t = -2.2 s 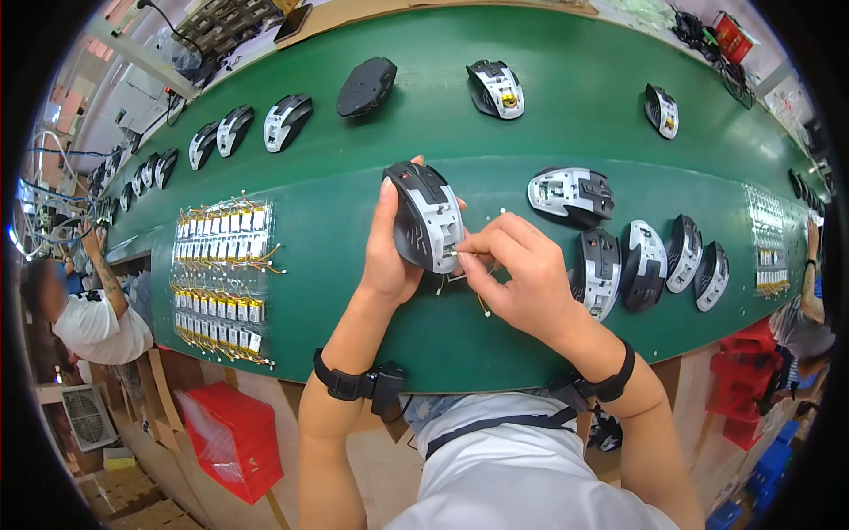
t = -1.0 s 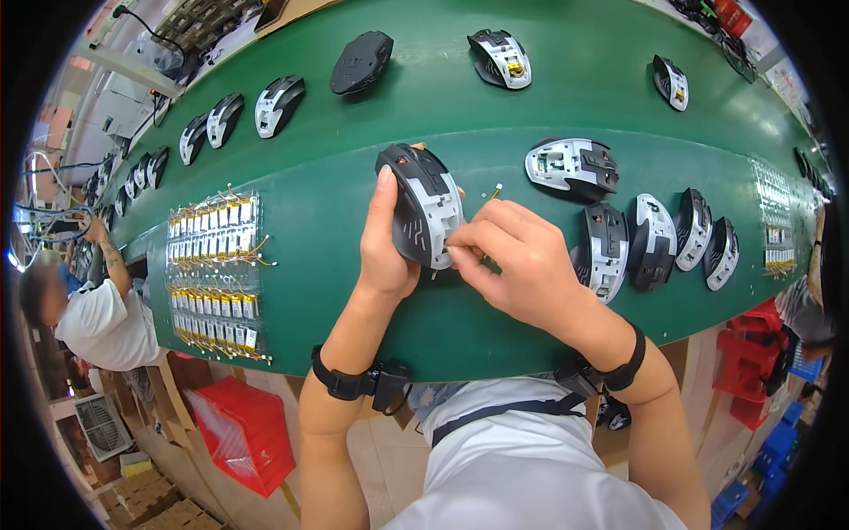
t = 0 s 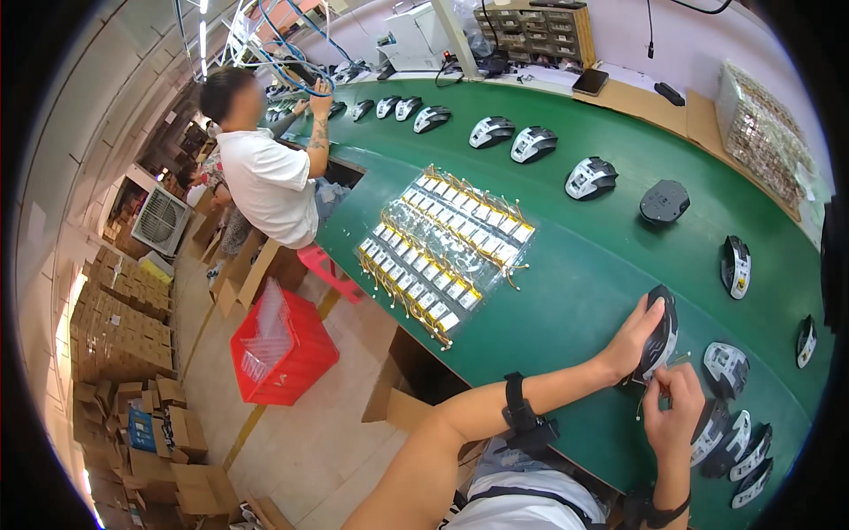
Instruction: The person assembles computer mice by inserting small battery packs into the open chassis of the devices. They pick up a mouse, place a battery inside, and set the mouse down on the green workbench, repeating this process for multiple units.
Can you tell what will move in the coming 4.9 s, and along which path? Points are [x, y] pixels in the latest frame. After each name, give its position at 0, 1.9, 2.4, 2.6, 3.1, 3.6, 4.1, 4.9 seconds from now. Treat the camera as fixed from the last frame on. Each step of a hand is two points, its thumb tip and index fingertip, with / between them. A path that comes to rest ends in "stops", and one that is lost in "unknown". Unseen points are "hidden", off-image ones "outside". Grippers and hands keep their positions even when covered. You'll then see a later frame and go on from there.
black and silver mouse: [657, 337] [667, 333] [661, 334] [667, 335] [655, 310] [659, 327] [654, 323] [661, 338]
small silver battery with yellow tape and wires: hidden hidden hidden hidden [661, 378] [664, 372] [658, 356] [659, 370]
left hand: [657, 299]/[667, 306] [659, 318]/[674, 283] [651, 315]/[671, 287] [656, 316]/[674, 287] [621, 274]/[659, 263] [635, 289]/[672, 289] [628, 285]/[665, 290] [644, 292]/[673, 311]
right hand: [657, 383]/[660, 381] [667, 374]/[647, 370] [660, 376]/[640, 373] [664, 378]/[645, 373] [653, 378]/[642, 370] [662, 371]/[668, 350] [646, 375]/[666, 353] [655, 377]/[667, 372]

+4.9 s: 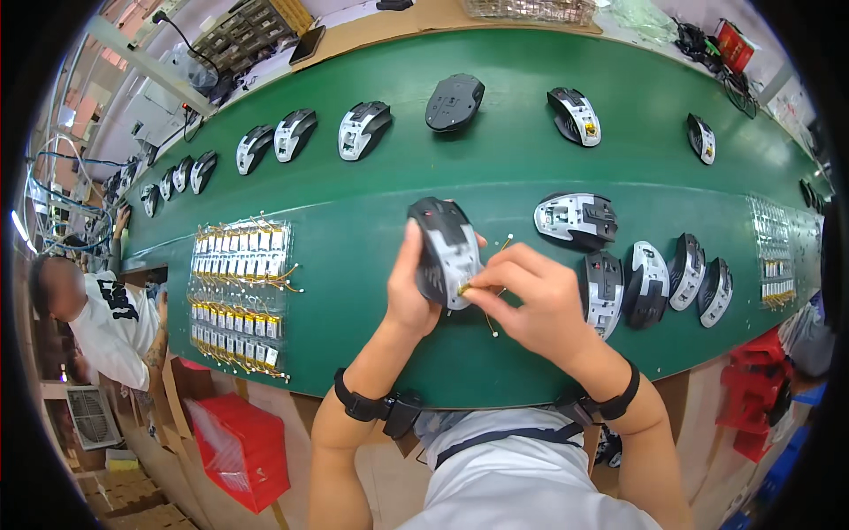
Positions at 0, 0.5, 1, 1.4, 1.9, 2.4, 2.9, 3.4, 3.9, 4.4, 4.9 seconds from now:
black and silver mouse: [444, 252] [433, 250] [437, 254] [425, 248] [438, 242] [548, 114] [564, 123] stops
black and silver mouse: [454, 103] [454, 103] [454, 103] [454, 103] [454, 103] [454, 103] [495, 95] [495, 77] [438, 165] [457, 176] [473, 191]
small silver battery with yellow tape and wires: [466, 285] [452, 273] [460, 273] [445, 266] [454, 267] [550, 125] [565, 137] stops
small silver battery with yellow tape and wires: hidden hidden hidden hidden hidden hidden hidden [539, 284] [485, 288] [480, 253] hidden
left hand: [402, 215]/[458, 207] [395, 216]/[453, 210] [400, 219]/[455, 214] [382, 221]/[437, 205] [382, 209]/[439, 189] [534, 112]/[507, 104] [538, 102]/[490, 74] [484, 92]/[471, 93] [410, 178]/[438, 162] [433, 196]/[452, 172] [456, 215]/[463, 180]
right hand: [476, 289]/[484, 277] [475, 286]/[482, 276] [473, 287]/[475, 276] [475, 302]/[453, 277] [485, 282]/[470, 267] [466, 305]/[462, 277] [504, 298]/[502, 264] [537, 279]/[531, 254] [505, 256]/[503, 248] [498, 217]/[490, 212] [511, 212]/[510, 210]

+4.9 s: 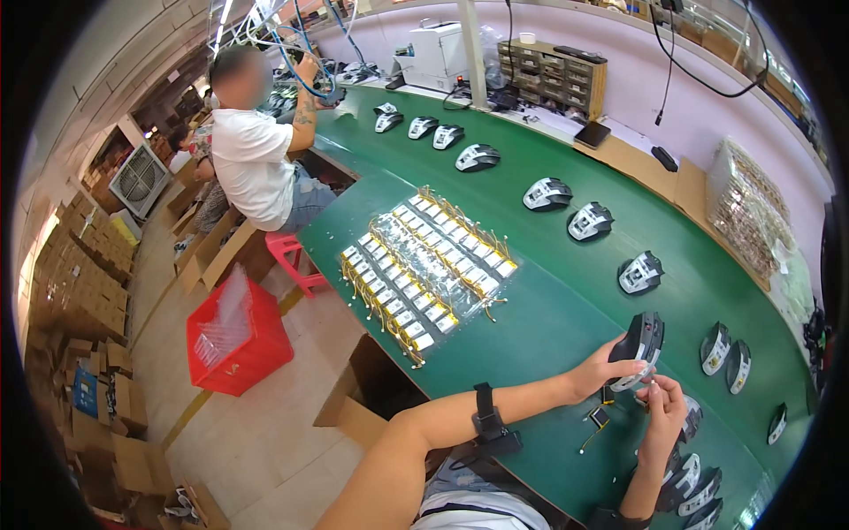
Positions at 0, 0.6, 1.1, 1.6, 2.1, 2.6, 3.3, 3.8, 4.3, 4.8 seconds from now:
black and silver mouse: [638, 351] [638, 350] [631, 360] [644, 357] [621, 378] [621, 387] [621, 371] [617, 363] stops
small silver battery with yellow tape and wires: hidden hidden hidden hidden hidden hidden hidden hidden [668, 386] [638, 388]
left hand: [640, 364]/[649, 343] [637, 361]/[650, 345] [624, 334]/[650, 357] [636, 377]/[658, 340] [623, 421]/[657, 358] [637, 398]/[654, 377] [627, 407]/[657, 358] [616, 405]/[653, 350] [603, 381]/[644, 344] [600, 374]/[645, 347]
right hand: [656, 384]/[654, 381] [643, 392]/[643, 396] [634, 405]/[642, 403] [633, 403]/[637, 405] [631, 402]/[634, 410] [630, 401]/[634, 408] [632, 395]/[628, 391] [626, 391]/[620, 394] [670, 388]/[660, 376] [628, 396]/[643, 382]

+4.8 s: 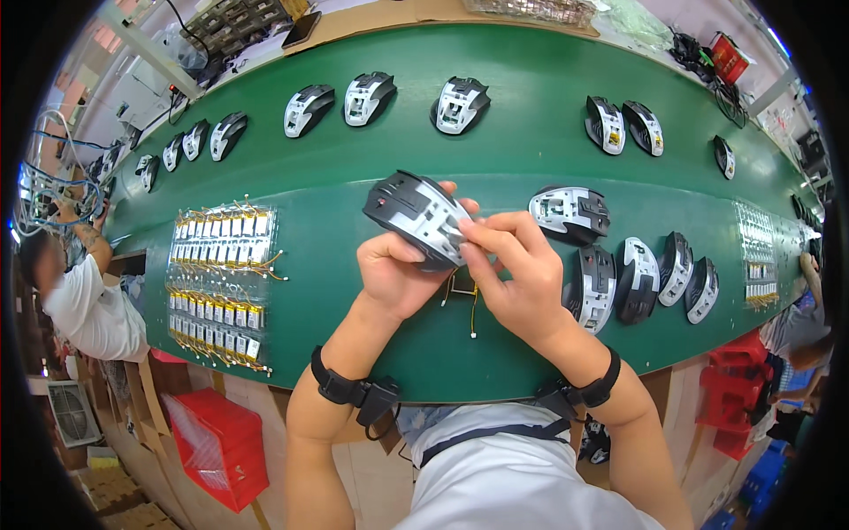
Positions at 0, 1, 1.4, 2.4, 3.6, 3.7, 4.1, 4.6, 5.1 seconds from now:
black and silver mouse: [419, 219] [412, 219] [409, 219] [427, 235] [390, 216] [382, 213] [386, 213] [387, 219] [407, 222]
small silver battery with yellow tape and wires: [467, 235] [461, 251] [455, 254] [453, 266] [430, 236] [421, 229] [424, 231] [426, 237] [446, 245]
left hand: [402, 257]/[447, 182] [408, 274]/[446, 175] [404, 277]/[444, 180] [396, 276]/[463, 206] [381, 253]/[423, 181] [378, 249]/[420, 179] [374, 252]/[417, 179] [376, 254]/[420, 180] [393, 264]/[444, 186]
right hand: [465, 251]/[466, 225] [467, 250]/[473, 247] [466, 250]/[471, 249] [463, 267]/[479, 256] [461, 276]/[444, 246] [459, 281]/[437, 242] [461, 289]/[434, 245] [462, 287]/[436, 244] [474, 270]/[458, 257]

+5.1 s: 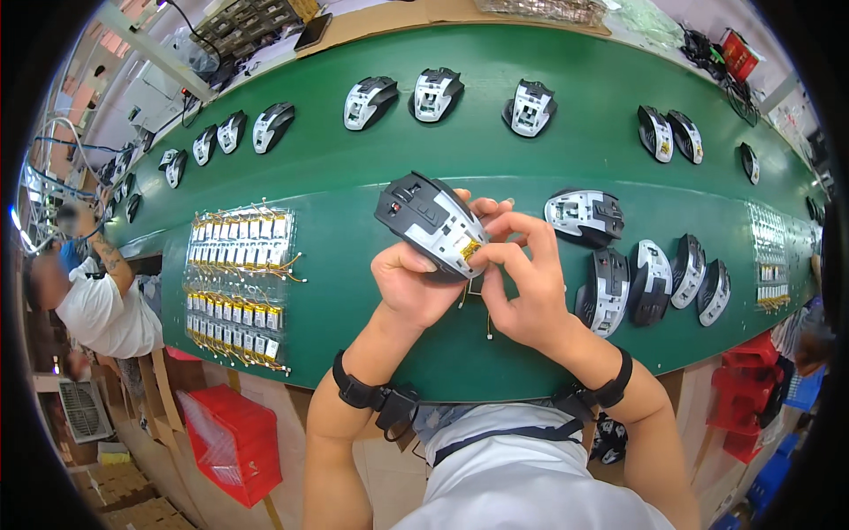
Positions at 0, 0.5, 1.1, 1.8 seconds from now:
black and silver mouse: [431, 225] [426, 209] [488, 111] hidden
black and silver mouse: [529, 107] [529, 107] [529, 107] [610, 84]
small silver battery with yellow tape and wires: [468, 248] [460, 230] [486, 126] hidden
left hand: [417, 267]/[467, 190] [400, 222]/[457, 174] [492, 103]/[461, 85] [573, 124]/[541, 66]
right hand: [495, 272]/[481, 260] [502, 259]/[495, 243] [469, 285]/[475, 263] [489, 282]/[484, 264]

